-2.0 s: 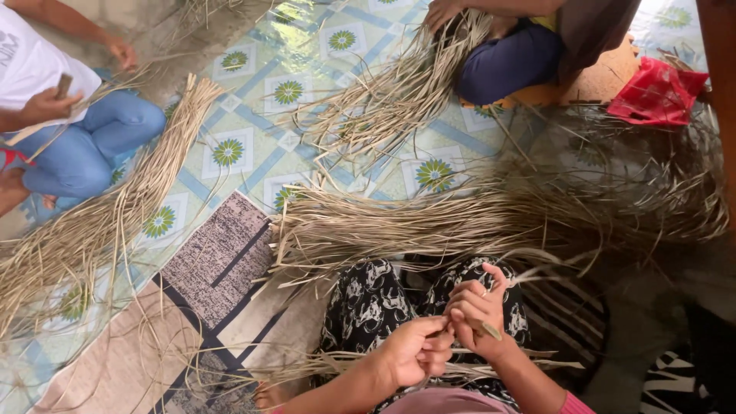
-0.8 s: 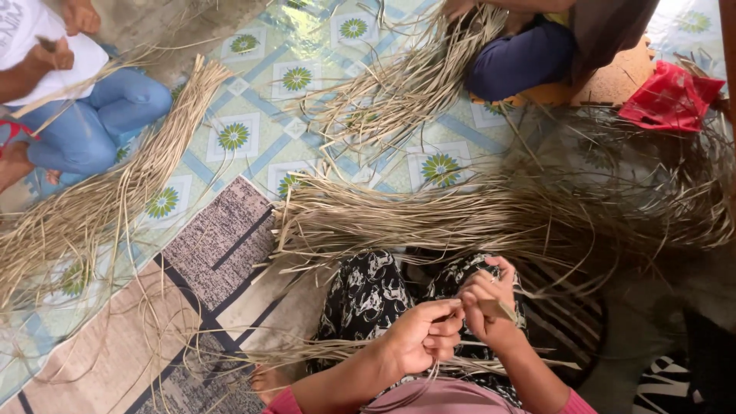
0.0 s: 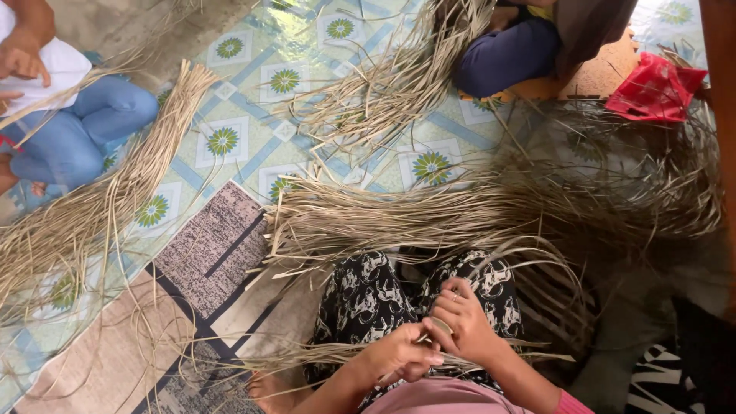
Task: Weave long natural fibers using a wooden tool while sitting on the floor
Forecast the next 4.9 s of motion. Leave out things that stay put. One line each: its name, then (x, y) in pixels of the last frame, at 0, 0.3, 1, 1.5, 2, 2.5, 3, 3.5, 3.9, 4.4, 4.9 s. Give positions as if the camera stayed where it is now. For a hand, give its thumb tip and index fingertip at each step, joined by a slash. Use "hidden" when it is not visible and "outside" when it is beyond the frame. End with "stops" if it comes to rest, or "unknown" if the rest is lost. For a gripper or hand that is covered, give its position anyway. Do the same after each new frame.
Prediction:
flat wooden scraping tool: (440, 328) (439, 296) (423, 317) (427, 310) (441, 293) (540, 240) (550, 216) (431, 283) (470, 249) (430, 285) (424, 289)
small bunch of long fiber strips: (429, 337) (426, 324) (420, 333) (421, 332) (431, 327) (449, 313) (433, 311) (424, 324) (418, 292) (425, 303) (497, 273)
left hand: (440, 358)/(440, 347) (415, 328)/(417, 334) (425, 342)/(413, 354) (423, 339)/(414, 348) (428, 340)/(428, 349) (381, 357)/(387, 382) (383, 342)/(384, 359) (417, 341)/(416, 355) (339, 316)/(330, 306) (423, 314)/(422, 320) (406, 310)/(412, 316)
right hand: (426, 317)/(425, 322) (428, 300)/(434, 304) (412, 321)/(430, 331) (413, 319)/(431, 334) (428, 294)/(428, 294) (526, 244)/(525, 270) (528, 232)/(522, 232) (426, 284)/(423, 277) (468, 257)/(463, 277) (423, 288)/(431, 305) (612, 237)/(611, 231)

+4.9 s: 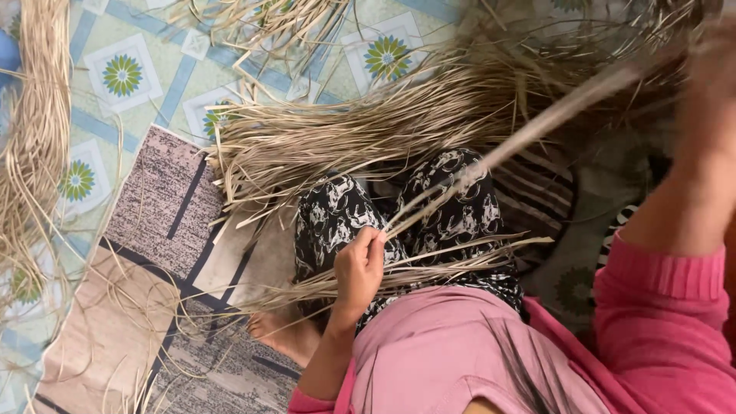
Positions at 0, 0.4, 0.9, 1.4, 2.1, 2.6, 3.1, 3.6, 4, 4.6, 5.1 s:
flat wooden scraping tool: (393, 211) (387, 217) (406, 195) (506, 112) (401, 208) (515, 107) (399, 264) (413, 212) (505, 127) (416, 261) (504, 134)
small bunch of long fiber strips: (471, 175) (398, 231) (410, 234) (449, 212) (407, 234) (446, 209) (423, 210) (411, 235) (432, 220) stops
left hand: (377, 238)/(385, 242) (397, 240)/(399, 241) (401, 248)/(409, 251) (397, 269)/(402, 277) (400, 246)/(401, 249) (381, 270)/(388, 276) (383, 256)/(386, 254) (393, 254)/(398, 257) (384, 275)/(389, 281) (399, 266)/(405, 272) (378, 279)/(384, 284)
right hand: (601, 104)/(600, 96) (382, 228)/(386, 229) (395, 196)/(410, 212) (499, 116)/(499, 88) (396, 215)/(414, 235) (508, 114)/(515, 122) (394, 252)/(395, 244) (407, 206)/(420, 220) (494, 129)/(480, 136) (403, 257)/(402, 253) (497, 144)/(487, 161)

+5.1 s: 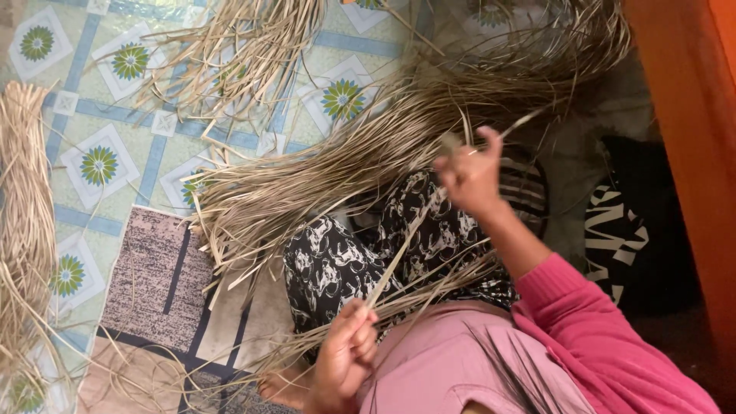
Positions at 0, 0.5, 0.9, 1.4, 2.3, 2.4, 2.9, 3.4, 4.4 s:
flat wooden scraping tool: (452, 151) (380, 263) (368, 247) (431, 160) (402, 193) (415, 188) (394, 213) (384, 222) (400, 217)
small bunch of long fiber strips: (407, 241) (393, 288) (383, 292) (376, 273) (391, 246) (391, 242) (393, 255) (399, 253) (407, 252)
left hand: (363, 313)/(370, 317) (388, 301)/(382, 303) (373, 315)/(375, 323) (309, 352)/(316, 357) (383, 262)/(384, 262) (386, 263)/(388, 263) (399, 266)/(397, 263) (396, 262)/(401, 264) (412, 268)/(412, 264)
right hand: (447, 160)/(444, 178) (382, 277)/(392, 280) (366, 259)/(383, 271) (423, 173)/(434, 194) (393, 206)/(397, 227) (403, 194)/(404, 216) (389, 226)/(410, 240) (387, 235)/(412, 244) (386, 221)/(398, 242)

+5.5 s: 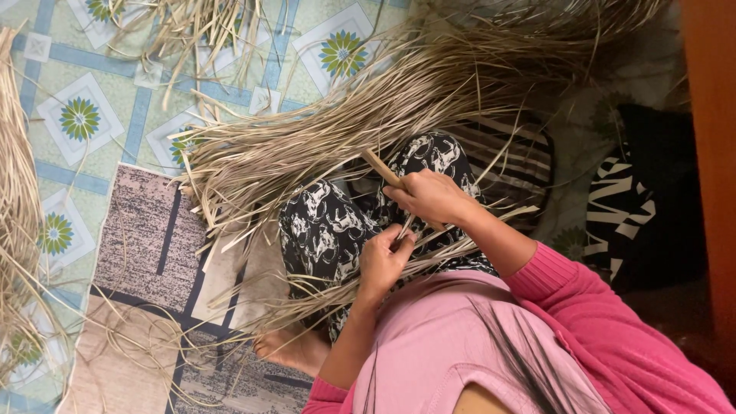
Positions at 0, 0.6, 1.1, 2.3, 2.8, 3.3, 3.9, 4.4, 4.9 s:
flat wooden scraping tool: (394, 181) (380, 193) (373, 212) (367, 219) (455, 85) (387, 205) (385, 206) (487, 62) (360, 227)
small bunch of long fiber strips: (407, 223) (392, 223) (384, 232) (385, 240) (426, 195) (386, 221) (388, 219) (414, 197) (378, 246)
left hand: (412, 238)/(415, 237) (397, 231)/(403, 238) (386, 241)/(389, 229) (392, 246)/(398, 238) (391, 260)/(399, 272) (384, 230)/(394, 239) (385, 236)/(395, 244) (383, 263)/(388, 273) (385, 254)/(391, 254)
right hand: (388, 191)/(405, 207) (384, 210)/(398, 215) (372, 218)/(391, 225) (369, 226)/(388, 226) (451, 93)/(461, 106) (400, 210)/(405, 214) (383, 218)/(401, 226) (479, 71)/(482, 54) (359, 241)/(386, 249)

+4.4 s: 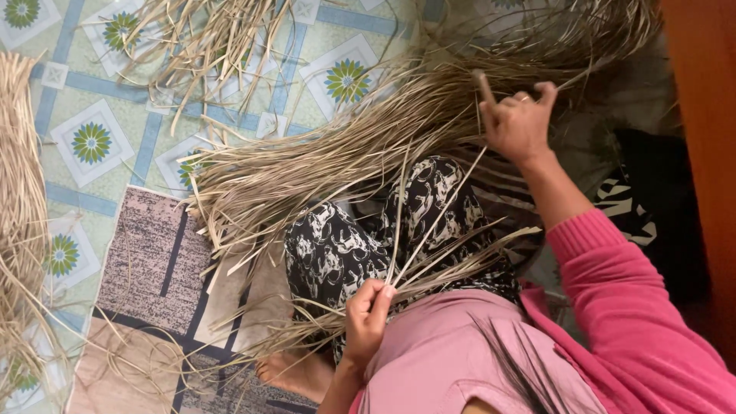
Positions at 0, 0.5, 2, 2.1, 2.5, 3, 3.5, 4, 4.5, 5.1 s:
flat wooden scraping tool: (488, 95) (367, 255) (493, 123) (455, 145) (377, 239) (385, 242) (389, 219) (522, 97) (396, 286) (422, 286)
small bunch of long fiber strips: (420, 224) (385, 273) (421, 230) (418, 240) (393, 262) (397, 265) (401, 261) (445, 220) (400, 240) (398, 269)
left hand: (390, 290)/(395, 301) (392, 281)/(398, 280) (393, 271)/(394, 271) (392, 269)/(393, 274) (395, 272)/(398, 271) (402, 276)/(398, 274) (396, 277)/(401, 284) (374, 295)/(383, 302) (386, 266)/(393, 265) (391, 275)/(395, 280)
right hand: (480, 104)/(483, 88) (367, 270)/(394, 277) (490, 143)/(489, 147) (449, 167)/(452, 170) (381, 255)/(391, 257) (390, 256)/(413, 267) (383, 224)/(391, 222) (514, 109)/(514, 72) (391, 280)/(375, 262) (387, 282)/(383, 282)

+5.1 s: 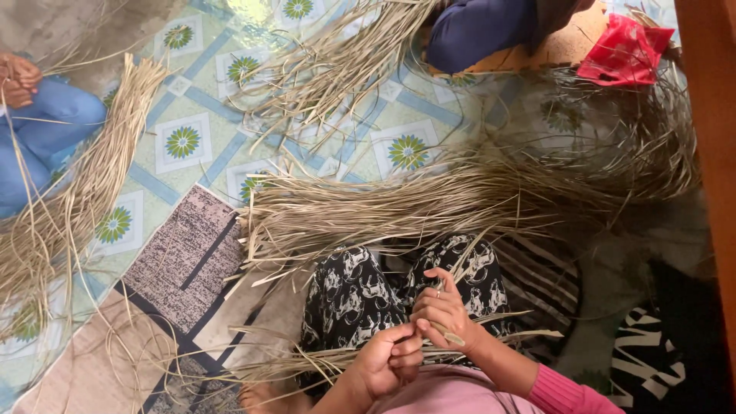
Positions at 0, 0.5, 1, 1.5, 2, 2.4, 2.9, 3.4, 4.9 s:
flat wooden scraping tool: (449, 336) (441, 333) (438, 334) (430, 338) (432, 277) (481, 219) (486, 222) (432, 266) (572, 200)
small bunch of long fiber strips: (425, 316) (425, 318) (424, 319) (420, 323) (419, 301) (441, 283) (383, 292) (421, 289) (471, 287)
left hand: (415, 323)/(418, 328) (416, 324)/(421, 325) (414, 324)/(417, 328) (412, 325)/(412, 333) (412, 312)/(417, 316) (408, 329)/(417, 335) (304, 319)/(303, 323) (416, 299)/(414, 297) (382, 343)/(388, 359)
right hand: (418, 320)/(411, 323) (418, 319)/(421, 319) (415, 325)/(416, 318) (408, 330)/(408, 324) (421, 270)/(427, 283) (471, 215)/(466, 213) (479, 229)/(476, 250) (411, 260)/(425, 292) (561, 202)/(566, 188)

